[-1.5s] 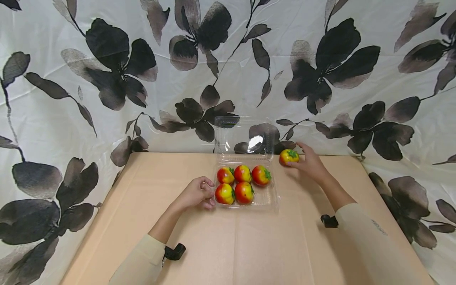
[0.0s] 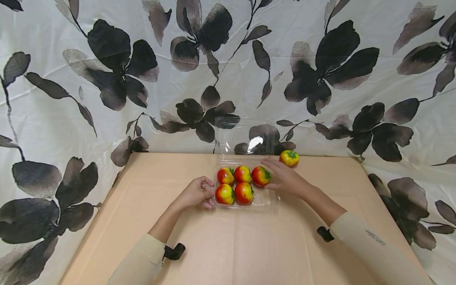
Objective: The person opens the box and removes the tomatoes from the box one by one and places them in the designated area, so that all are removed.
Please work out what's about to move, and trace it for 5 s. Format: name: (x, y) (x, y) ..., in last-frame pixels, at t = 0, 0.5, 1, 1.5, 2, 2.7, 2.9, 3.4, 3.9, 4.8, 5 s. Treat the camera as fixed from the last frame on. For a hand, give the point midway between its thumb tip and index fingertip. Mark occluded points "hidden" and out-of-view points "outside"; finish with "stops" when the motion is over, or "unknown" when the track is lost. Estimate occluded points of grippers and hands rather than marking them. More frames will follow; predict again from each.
red and yellow tomato: (261, 176) (260, 176) (260, 177) (260, 176) (261, 175) (267, 174) (270, 172) (282, 172) (292, 171) (306, 166) (307, 165)
right hand: (262, 175) (255, 178) (256, 179) (256, 179) (257, 178) (261, 175) (265, 174) (276, 173) (288, 171) (302, 166) (304, 165)

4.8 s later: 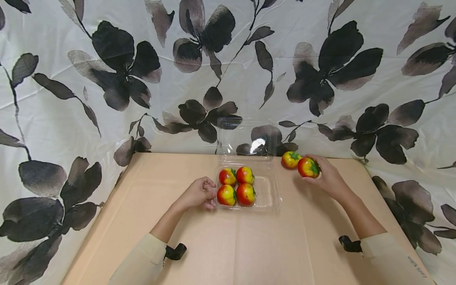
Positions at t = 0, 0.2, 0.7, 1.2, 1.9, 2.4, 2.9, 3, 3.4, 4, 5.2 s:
red and yellow tomato: (309, 167) (309, 166) (313, 163) (315, 160) stops
right hand: (305, 167) (307, 166) (310, 163) (313, 160) stops

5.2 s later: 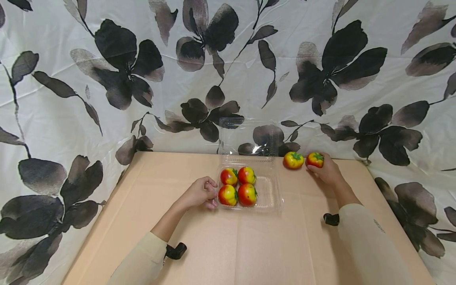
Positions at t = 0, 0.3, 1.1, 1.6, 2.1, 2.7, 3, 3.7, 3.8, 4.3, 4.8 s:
right hand: (316, 159) (315, 159) (315, 159) (317, 158) (321, 155) (309, 161) (297, 168) (265, 182) (262, 184) (252, 190) (246, 192)

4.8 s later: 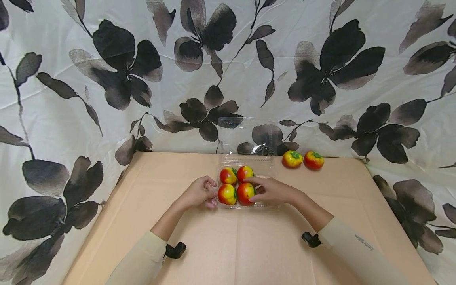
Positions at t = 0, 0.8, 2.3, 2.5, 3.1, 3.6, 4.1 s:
red and yellow tomato: (246, 194) (246, 194) (252, 192) (255, 191) (267, 188) (280, 185) (296, 181)
right hand: (245, 192) (242, 195) (248, 192) (250, 191) (262, 189) (276, 186) (291, 182)

